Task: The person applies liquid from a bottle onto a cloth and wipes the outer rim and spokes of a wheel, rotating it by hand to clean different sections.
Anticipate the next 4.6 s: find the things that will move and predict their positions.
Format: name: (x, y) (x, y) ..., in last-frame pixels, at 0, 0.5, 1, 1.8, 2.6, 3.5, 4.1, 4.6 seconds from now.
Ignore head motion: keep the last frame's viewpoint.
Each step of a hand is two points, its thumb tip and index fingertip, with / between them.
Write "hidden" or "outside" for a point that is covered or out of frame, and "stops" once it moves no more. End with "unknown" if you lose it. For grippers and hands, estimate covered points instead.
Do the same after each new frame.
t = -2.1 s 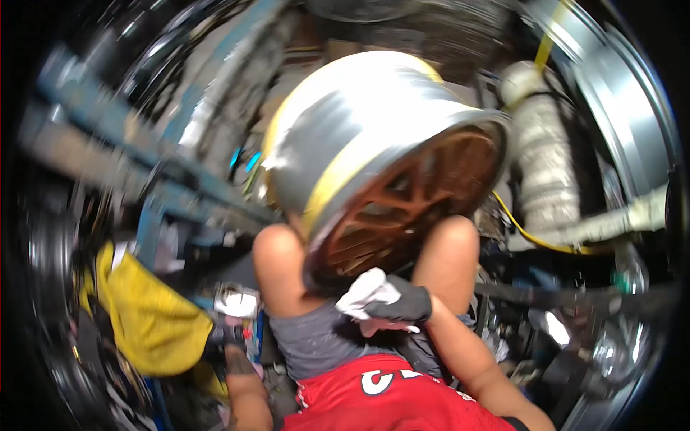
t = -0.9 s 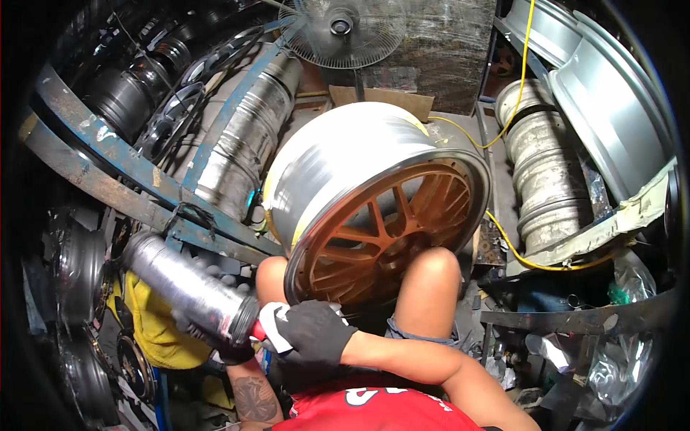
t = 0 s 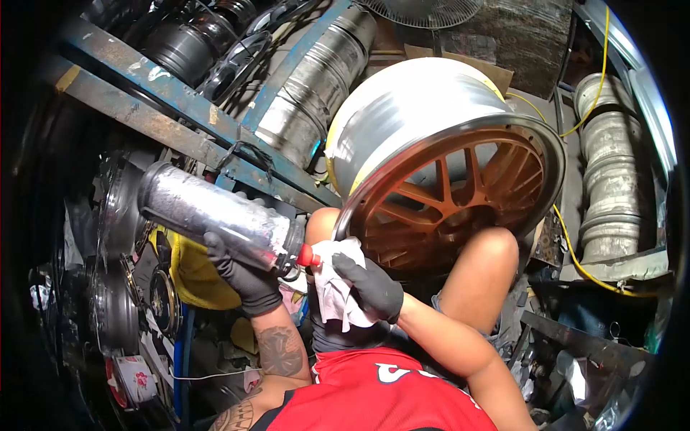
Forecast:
white cloth: (337, 282) (337, 286) (340, 291) (361, 259) (339, 297) (332, 291) (332, 284) (326, 282)
clear bottle with red nozzle: (221, 219) (231, 210) (232, 209) (284, 276) (273, 304) (255, 285) stops
left hand: (206, 239)/(228, 202) (218, 232)/(232, 205) (215, 233)/(235, 202) (289, 319)/(322, 256) (274, 306)/(269, 294) (325, 305)/(319, 268) (323, 294)/(315, 261) (286, 283)/(297, 258)
right hand: (338, 255)/(316, 260) (344, 260)/(323, 260) (348, 257)/(321, 262) (373, 251)/(351, 246) (344, 271)/(325, 274) (343, 268)/(316, 278) (330, 282)/(319, 287) (327, 287)/(315, 275)

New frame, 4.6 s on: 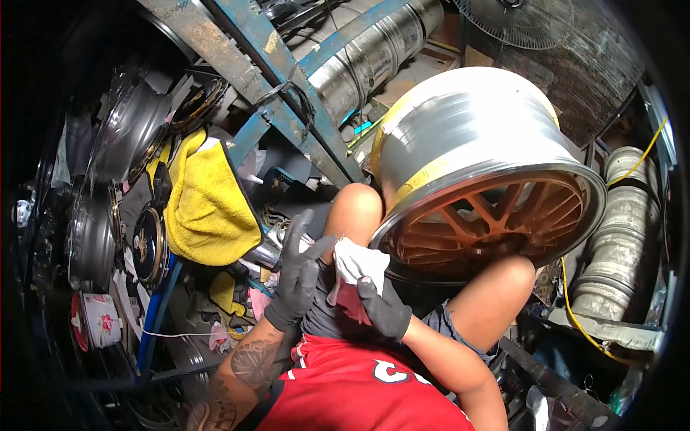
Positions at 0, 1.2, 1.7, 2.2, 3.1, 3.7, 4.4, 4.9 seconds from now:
silver wheel with copper spokes: (483, 176) (483, 176) (483, 176) (483, 176) (483, 176) (483, 176) (472, 177) (460, 171)
white cloth: (357, 270) (359, 275) (367, 268) (368, 267) (359, 283) (542, 248) (569, 130) (535, 96)
left hand: (314, 263)/(330, 236) (337, 272)/(339, 235) (351, 278)/(361, 250) (341, 275)/(350, 242) (344, 270)/(338, 252) (464, 130)/(466, 125) (448, 60)/(446, 57) (415, 63)/(417, 58)
right hand: (361, 278)/(342, 258) (373, 273)/(346, 269) (363, 281)/(346, 268) (360, 291)/(346, 269) (369, 292)/(353, 268) (549, 239)/(546, 220) (560, 135)/(550, 136) (527, 108)/(524, 101)

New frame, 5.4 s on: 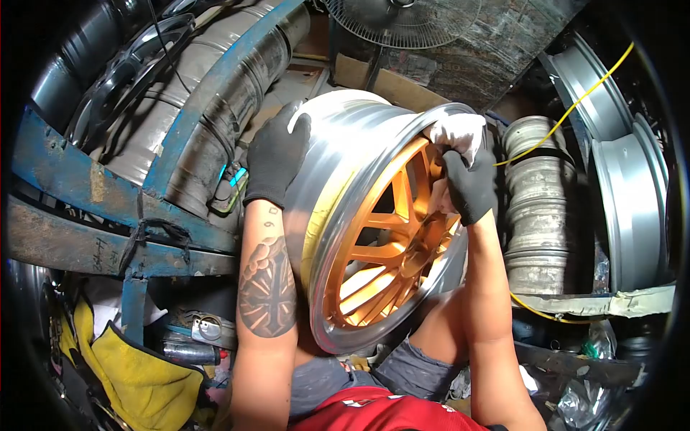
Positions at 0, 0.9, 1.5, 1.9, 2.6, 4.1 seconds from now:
white cloth: (457, 136) (463, 163) (446, 142) (413, 178) (447, 153) (458, 166)
left hand: (304, 118)/(294, 104) (327, 119)/(320, 104) (304, 121)/(300, 110) (298, 128)/(292, 114) (304, 123)/(297, 116) (313, 119)/(308, 109)
right hand: (447, 154)/(437, 142) (430, 204)/(437, 192) (427, 170)/(434, 158) (417, 193)/(421, 182) (430, 185)/(438, 178) (442, 190)/(449, 182)

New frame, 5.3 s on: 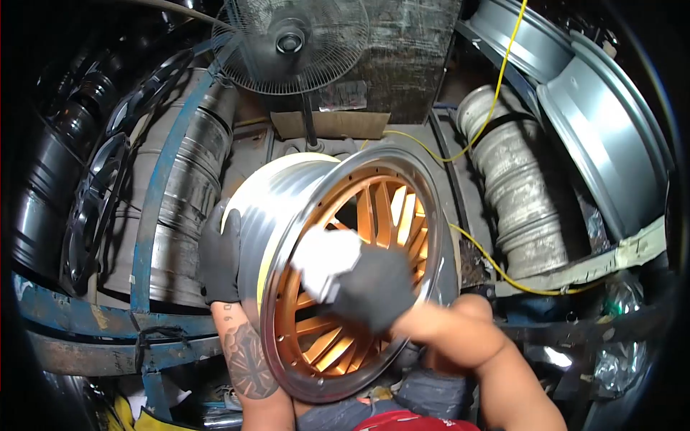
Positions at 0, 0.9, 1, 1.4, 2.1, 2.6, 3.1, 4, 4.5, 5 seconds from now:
white cloth: (326, 260) (306, 294) (332, 257) (353, 219) (382, 191) (319, 265) (305, 289) (367, 198) (379, 184) (353, 252)
left hand: (232, 214)/(227, 206) (234, 208)/(231, 196) (238, 210)/(234, 198) (237, 211)/(233, 198) (238, 211)/(238, 204) (236, 212)/(245, 205) (245, 222)/(238, 208) (231, 211)/(226, 202) (231, 211)/(226, 202) (237, 209)/(231, 198)
right hand: (326, 270)/(329, 253) (321, 287)/(323, 267) (329, 297)/(324, 270) (348, 254)/(354, 245) (360, 237)/(369, 236) (336, 264)/(333, 246) (321, 280)/(319, 260) (361, 223)/(361, 219) (359, 229)/(370, 227) (345, 259)/(353, 251)

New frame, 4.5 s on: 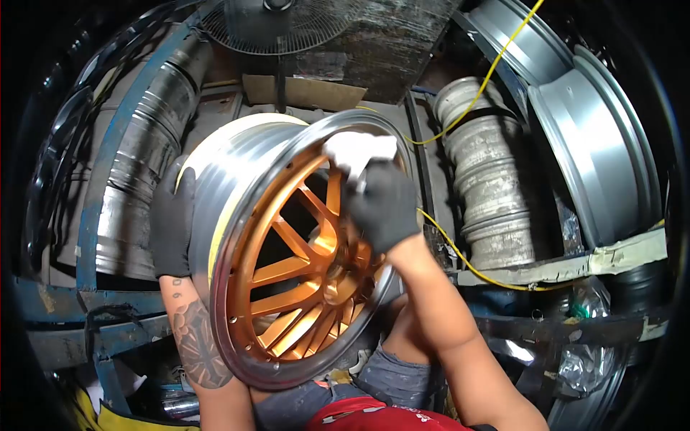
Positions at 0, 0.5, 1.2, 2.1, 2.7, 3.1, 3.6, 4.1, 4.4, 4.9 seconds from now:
silver wheel with copper spokes: (300, 241) (298, 240) (309, 245) (305, 242) (316, 244) (318, 243) (302, 240) (309, 246) stops
white cloth: (359, 152) (323, 225) (305, 232) (336, 170) (341, 161) (261, 257) (379, 154) (334, 156) (332, 178) (342, 160)
left hand: (189, 172)/(184, 162) (195, 168)/(190, 156) (201, 170)/(201, 160) (196, 166)/(189, 162) (188, 172)/(193, 166) (191, 166)/(191, 159) (184, 172)/(184, 166) (190, 169)/(185, 163) (194, 165)/(189, 159) (189, 168)/(185, 163)
right hand: (331, 200)/(343, 199) (314, 233)/(323, 224) (305, 259)/(315, 252) (307, 241)/(303, 222) (315, 240)/(320, 228) (297, 259)/(294, 238) (365, 167)/(365, 155) (327, 168)/(329, 154) (320, 185)/(323, 176) (327, 175)/(327, 176)

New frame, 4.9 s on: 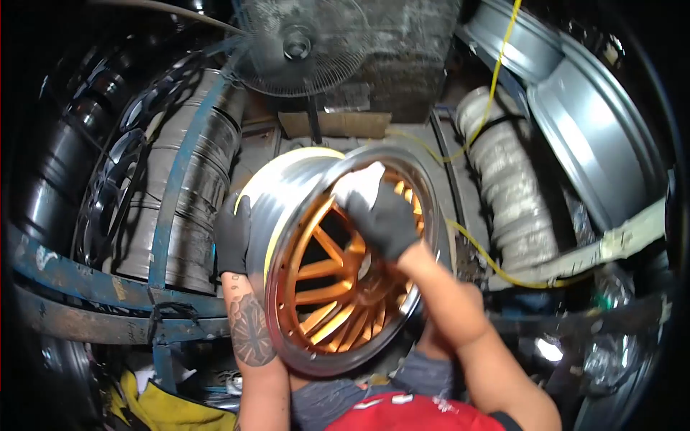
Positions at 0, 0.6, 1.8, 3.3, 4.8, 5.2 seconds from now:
white cloth: (359, 185) (355, 204) (374, 186) (339, 225) (338, 213) (336, 234)
right hand: (348, 198)/(350, 199) (351, 208)/(358, 207) (362, 188)/(366, 196) (323, 232)/(336, 233) (327, 212)/(326, 203) (332, 236)/(330, 223)

